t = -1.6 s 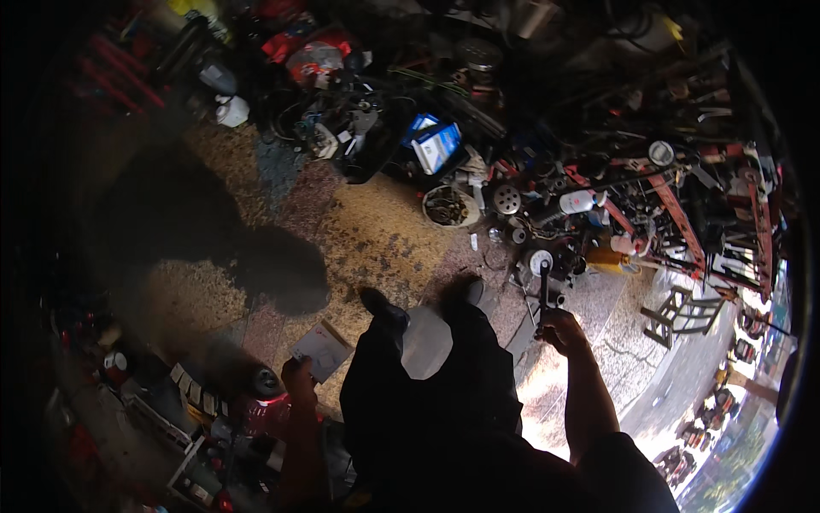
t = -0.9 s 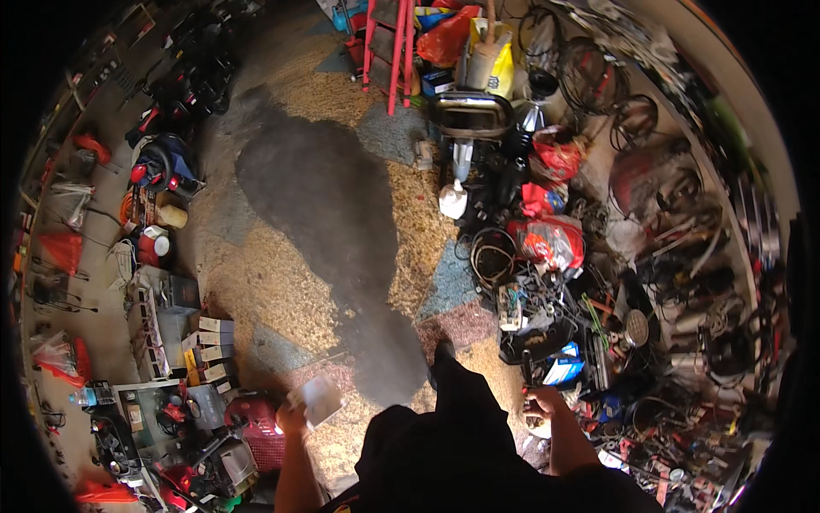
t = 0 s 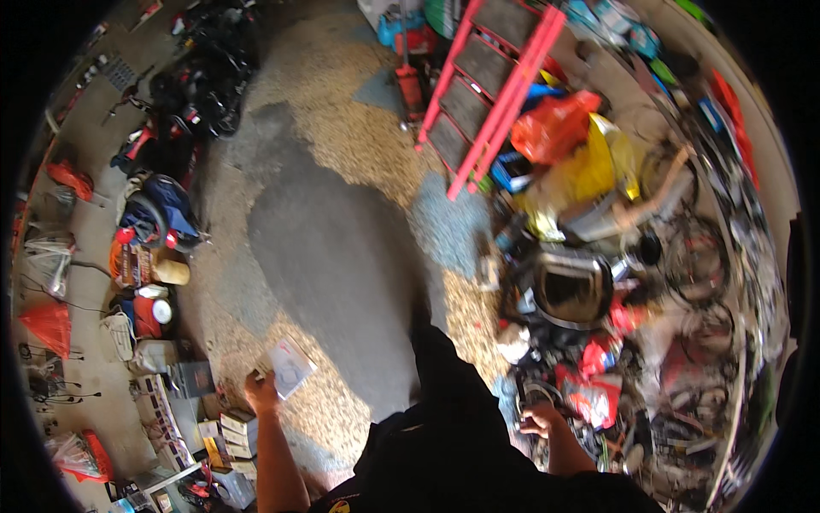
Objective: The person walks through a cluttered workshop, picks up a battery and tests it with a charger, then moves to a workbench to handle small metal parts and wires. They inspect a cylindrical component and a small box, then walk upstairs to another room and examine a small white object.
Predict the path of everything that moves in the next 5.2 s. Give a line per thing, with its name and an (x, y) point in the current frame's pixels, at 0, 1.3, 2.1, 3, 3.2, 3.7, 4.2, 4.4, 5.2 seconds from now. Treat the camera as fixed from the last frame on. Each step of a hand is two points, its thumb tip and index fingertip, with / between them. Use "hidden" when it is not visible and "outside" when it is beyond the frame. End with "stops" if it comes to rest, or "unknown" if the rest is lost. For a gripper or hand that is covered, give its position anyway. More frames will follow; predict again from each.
small white cardboard box: (287, 368) hidden (254, 60) (281, 25) (285, 12) (290, 15) outside outside outside
long dark metal tool: (520, 394) hidden hidden (360, 7) (358, 8) outside outside outside outside
left hand: (272, 374)/(263, 372) (246, 139)/(236, 148) (248, 60)/(245, 63) (275, 25)/(271, 26) (280, 11)/(276, 14) (285, 14)/(282, 17) outside outside outside
right hand: (519, 413)/(521, 411) (386, 75)/(387, 76) (357, 34)/(358, 35) (357, 8)/(357, 9) (356, 7)/(357, 10) outside outside outside outside

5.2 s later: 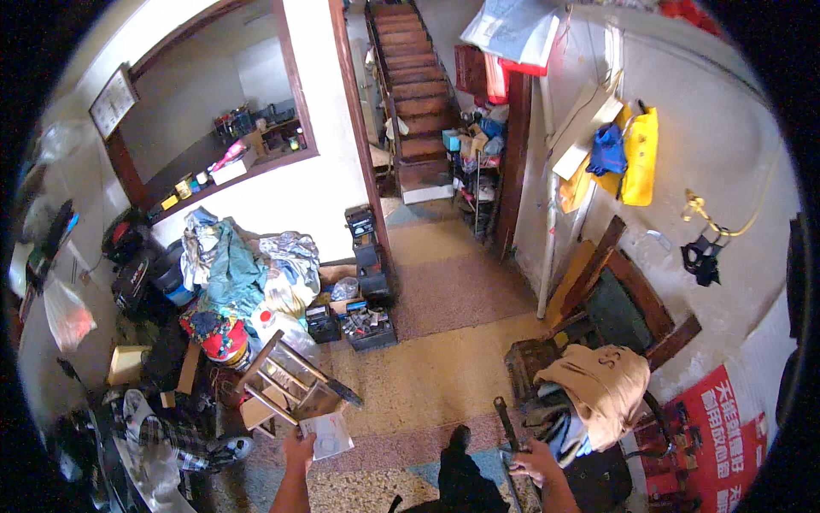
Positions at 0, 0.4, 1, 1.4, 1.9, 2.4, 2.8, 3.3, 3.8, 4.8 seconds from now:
small white cardboard box: (327, 435) (339, 425) (392, 234) (394, 226) (386, 188) (360, 191) (343, 198) (346, 190) (367, 177) hidden
long dark metal tool: (507, 427) (492, 297) (522, 274) (497, 213) (442, 182) (400, 161) (352, 146) (320, 154) (296, 149) (247, 193)
left hand: (314, 439)/(305, 434) (324, 420)/(315, 425) (384, 232)/(378, 234) (387, 223)/(383, 228) (381, 187)/(374, 194) (357, 190)/(354, 197) (341, 197)/(340, 202) (348, 186)/(349, 191) (369, 173)/(371, 179) (353, 160)/(357, 163)
right hand: (512, 456)/(513, 446) (501, 315)/(503, 313) (520, 277)/(533, 283) (494, 211)/(496, 218) (460, 172)/(461, 172) (409, 160)/(409, 161) (361, 142)/(361, 145) (328, 149)/(326, 152) (303, 147)/(299, 152) (258, 192)/(256, 195)

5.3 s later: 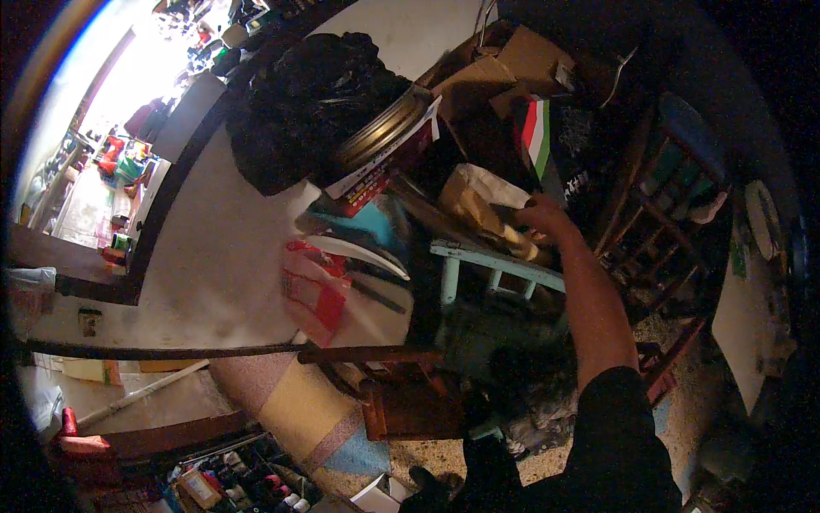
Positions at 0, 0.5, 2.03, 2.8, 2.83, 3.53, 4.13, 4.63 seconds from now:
small white cardboard box: hidden hidden (314, 496) outside outside (301, 497) (303, 503) outside
left hand: (324, 477)/(317, 474) (329, 476)/(322, 471) outside/(313, 508) outside/(257, 506) outside/(257, 506) outside/(257, 480) outside/(250, 483) outside/(246, 496)
right hand: (521, 215)/(528, 216) (527, 188)/(547, 173) outside/(326, 483) outside outside outside/(328, 488) outside/(323, 494) outside

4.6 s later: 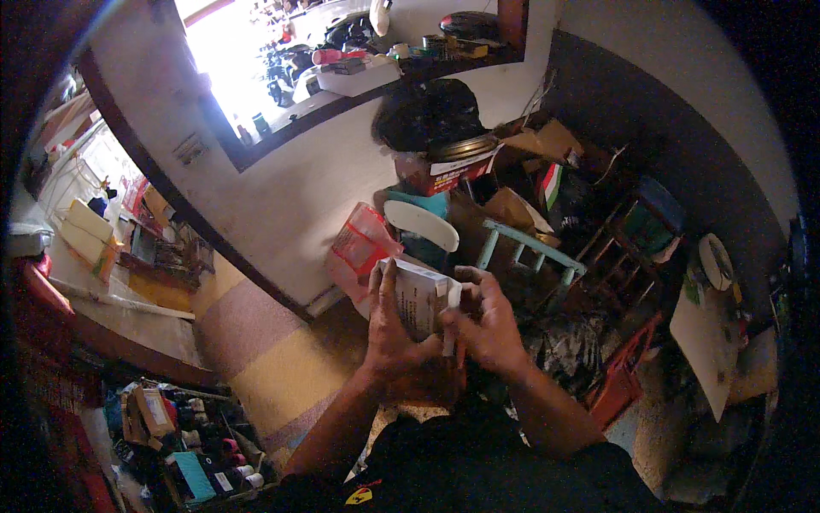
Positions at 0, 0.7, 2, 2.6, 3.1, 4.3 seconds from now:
small white cardboard box: (423, 301) (408, 283) (446, 306) (467, 335) (457, 332) (444, 357)
left hand: (437, 331)/(388, 263) (416, 320)/(392, 269) (436, 344)/(441, 307) (443, 347)/(449, 322) (434, 319)/(442, 313) (416, 333)/(423, 313)
right hand: (452, 308)/(455, 280) (433, 322)/(435, 302) (462, 281)/(450, 255) (471, 274)/(458, 286) (465, 298)/(455, 288) (424, 330)/(416, 308)

